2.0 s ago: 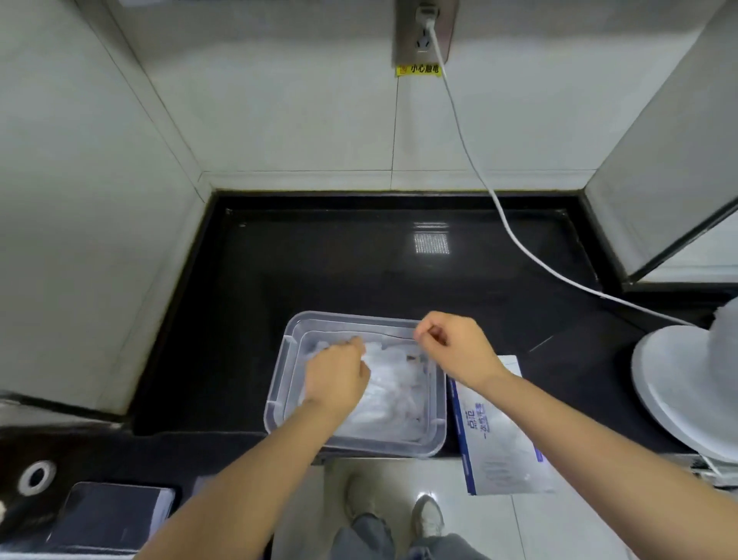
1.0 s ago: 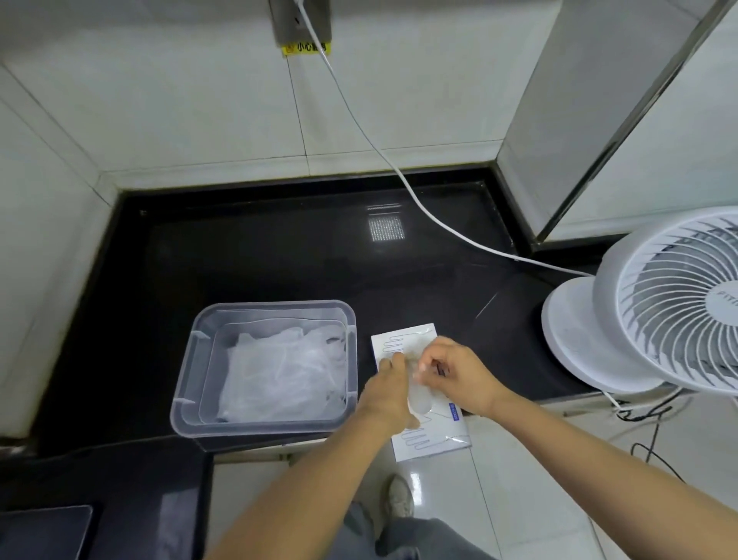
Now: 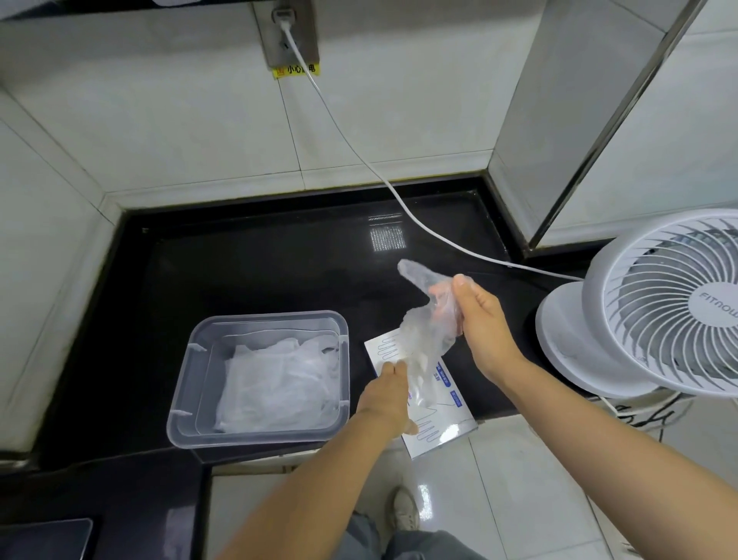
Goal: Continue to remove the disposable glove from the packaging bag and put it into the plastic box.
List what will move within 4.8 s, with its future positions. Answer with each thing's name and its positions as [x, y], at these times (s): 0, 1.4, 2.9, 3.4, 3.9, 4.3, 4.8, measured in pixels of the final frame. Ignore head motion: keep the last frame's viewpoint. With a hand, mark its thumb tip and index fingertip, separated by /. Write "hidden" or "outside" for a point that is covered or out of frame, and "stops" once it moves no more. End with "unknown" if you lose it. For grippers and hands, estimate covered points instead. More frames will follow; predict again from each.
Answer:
clear disposable glove: [427, 323] [338, 335] [265, 345] [288, 349] [292, 363] [289, 358] [267, 355]
left hand: [417, 428]/[406, 362] [324, 322]/[317, 332] [249, 321]/[268, 313] [243, 337]/[262, 326] [250, 320]/[259, 330] [244, 331]/[250, 336] [218, 328]/[222, 335]
right hand: [454, 278]/[420, 282] [367, 317]/[366, 304] [305, 301]/[308, 338] [275, 327]/[297, 321] [280, 341]/[303, 332] [277, 332]/[299, 323] [302, 380]/[299, 353]

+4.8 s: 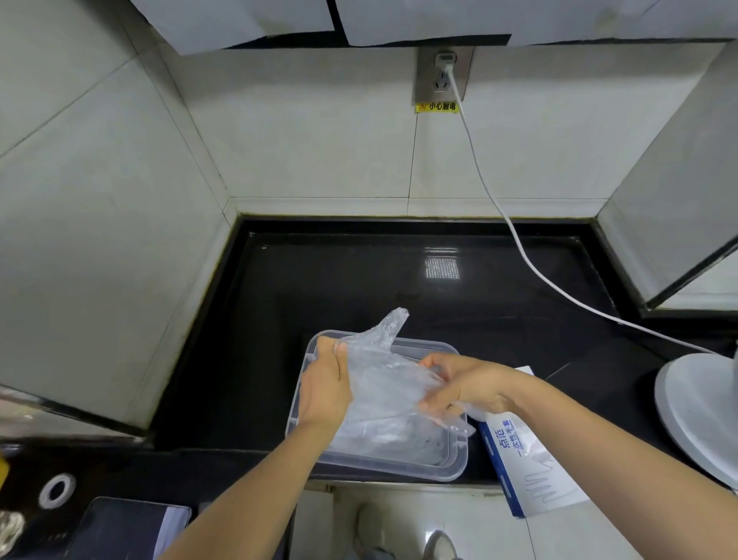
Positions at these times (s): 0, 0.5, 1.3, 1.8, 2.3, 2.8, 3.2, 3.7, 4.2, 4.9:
white and blue glove packaging bag: [527, 450] [527, 450] [527, 450] [527, 450] [527, 444] [502, 437] [522, 451] [525, 456] [528, 463] [531, 457]
clear disposable glove: [386, 379] [392, 394] [376, 407] [401, 410] hidden hidden hidden hidden hidden hidden
clear disposable glove: hidden hidden hidden hidden hidden hidden hidden [536, 435] [538, 412] [535, 391]
left hand: [341, 343]/[342, 351] [353, 359]/[344, 361] [355, 437]/[356, 370] [390, 352]/[393, 354] [507, 407]/[507, 390] [455, 395]/[433, 379] [505, 407]/[509, 382] [544, 467]/[512, 409] [549, 479]/[513, 410] [495, 338]/[487, 344]
right hand: [422, 411]/[414, 381] [389, 390]/[373, 385] [396, 445]/[378, 380] [427, 340]/[431, 357] [523, 429]/[523, 405] [509, 418]/[504, 418] [525, 425]/[530, 434] [539, 427]/[541, 433] [543, 394]/[546, 400] [540, 363]/[519, 371]

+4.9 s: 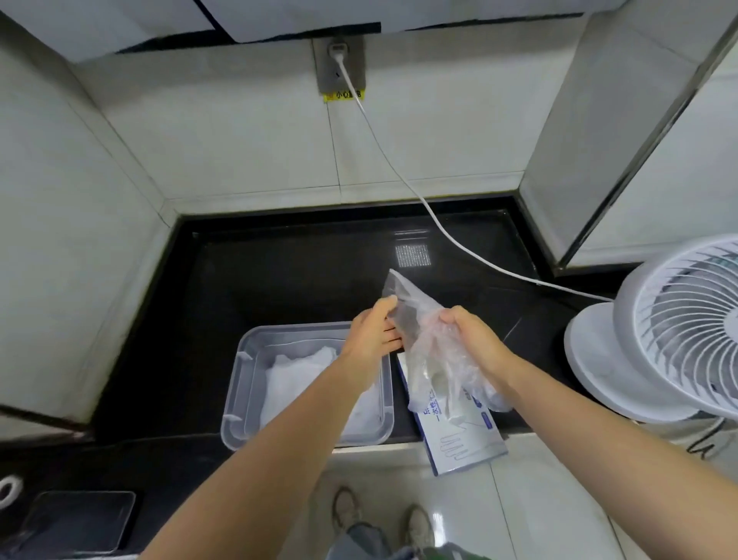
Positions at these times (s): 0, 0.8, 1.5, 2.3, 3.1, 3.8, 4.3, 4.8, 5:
clear disposable glove: [436, 346] [334, 367] [325, 374] [328, 396] hidden hidden hidden hidden hidden
clear disposable glove: hidden hidden hidden hidden hidden [448, 392] [443, 337] [409, 345] [373, 338]
left hand: [398, 302]/[398, 310] [305, 320]/[302, 325] [293, 351]/[291, 364] [308, 409]/[310, 362] [400, 354]/[398, 343] [452, 437]/[427, 371] [452, 416]/[432, 383] [389, 310]/[394, 314] [362, 319]/[363, 320]
right hand: [434, 320]/[424, 331] [354, 329]/[349, 335] [320, 302]/[306, 292] [348, 412]/[342, 352] [435, 361]/[430, 362] [453, 377]/[453, 381] [458, 328]/[453, 332] [422, 318]/[414, 333] [401, 322]/[388, 343]

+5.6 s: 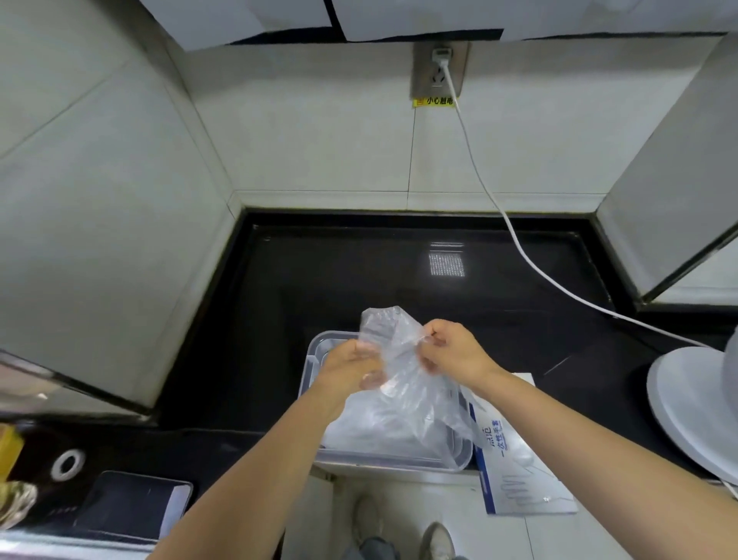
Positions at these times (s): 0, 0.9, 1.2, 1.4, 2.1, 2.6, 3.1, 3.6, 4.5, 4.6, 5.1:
white and blue glove packaging bag: [519, 453] [519, 453] [519, 453] [519, 453] [519, 453] [515, 447] [499, 439] [507, 436] [513, 431] stops
clear disposable glove: [409, 375] [382, 404] [388, 405] [382, 407] hidden hidden hidden hidden hidden hidden hidden
clear disposable glove: hidden hidden hidden hidden hidden hidden [506, 434] [516, 368] [429, 382] [422, 377] [397, 399]
left hand: [384, 362]/[383, 352] [349, 372]/[344, 367] [367, 401]/[376, 375] [365, 428]/[360, 380] [460, 384]/[461, 382] [509, 439]/[501, 414] [509, 465]/[484, 423] [501, 460]/[495, 439] [402, 353]/[404, 355] [393, 349]/[394, 352] [353, 364]/[355, 377]
right hand: [423, 350]/[419, 349] [393, 408]/[380, 375] [398, 432]/[377, 377] [399, 442]/[384, 374] [502, 398]/[500, 407] [512, 429]/[509, 437] [504, 423]/[505, 421] [531, 366]/[514, 363] [433, 346]/[424, 348] [420, 378]/[419, 357] [407, 346]/[393, 340]

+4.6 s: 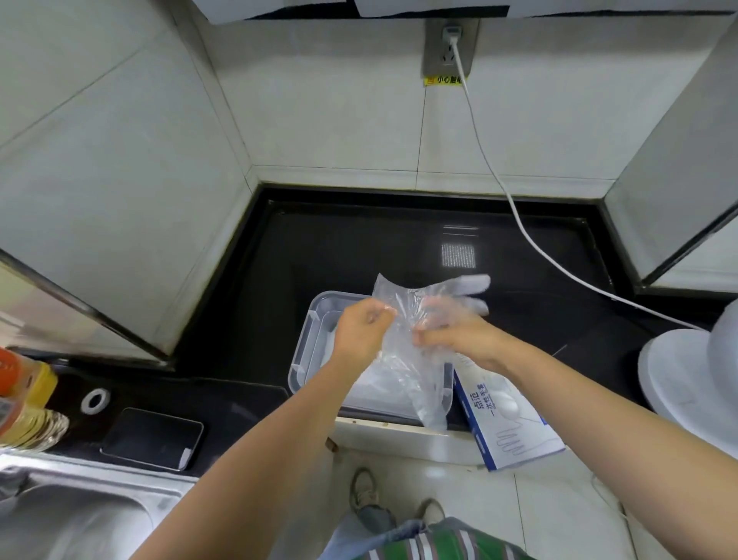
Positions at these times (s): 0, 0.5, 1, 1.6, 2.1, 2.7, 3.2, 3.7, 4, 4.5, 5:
white and blue glove packaging bag: [505, 410] [505, 410] [505, 410] [505, 410] [504, 416] [488, 406] [490, 397] [489, 404] [490, 408] [497, 405] [497, 405]
clear disposable glove: [415, 335] [391, 355] [380, 363] [379, 366] hidden hidden hidden hidden hidden hidden hidden
clear disposable glove: hidden hidden hidden hidden hidden [503, 393] [500, 375] [505, 373] [501, 358] [517, 334] [472, 309]
left hand: [389, 308]/[391, 311] [353, 325]/[355, 337] [366, 339]/[370, 320] [373, 389]/[364, 339] [487, 346]/[489, 343] [495, 418]/[481, 367] [490, 418]/[476, 353] [505, 414]/[485, 362] [506, 413]/[486, 360] [493, 334]/[494, 333] [446, 297]/[444, 294]
right hand: [412, 334]/[414, 318] [402, 305]/[389, 299] [387, 382]/[373, 348] [380, 363]/[375, 338] [508, 386]/[496, 381] [507, 382]/[504, 388] [512, 364]/[514, 373] [511, 373]/[518, 387] [513, 354]/[507, 364] [532, 317]/[508, 315] [493, 305]/[455, 306]

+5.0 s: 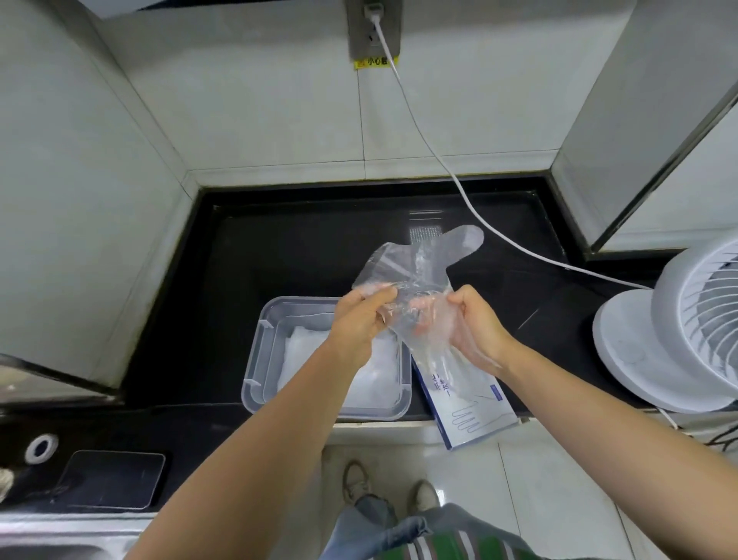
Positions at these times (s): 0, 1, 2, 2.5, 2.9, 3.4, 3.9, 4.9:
white and blue glove packaging bag: [465, 393] [465, 393] [465, 393] [466, 384] [463, 383] [462, 384] [469, 390] [444, 385]
clear disposable glove: [424, 300] [343, 352] [343, 365] hidden hidden hidden hidden hidden
clear disposable glove: hidden hidden hidden hidden [467, 377] [469, 359] [464, 319] [347, 347]
left hand: [397, 291]/[396, 289] [303, 324]/[303, 329] [330, 397]/[325, 336] [421, 333]/[420, 314] [461, 417]/[445, 368] [453, 415]/[442, 369] [453, 384]/[447, 372] [311, 324]/[311, 331]
right hand: [445, 294]/[409, 298] [354, 289]/[338, 283] [348, 370]/[357, 342] [445, 362]/[460, 350] [464, 371]/[467, 378] [470, 345]/[471, 355] [512, 285]/[493, 289] [378, 271]/[365, 275]

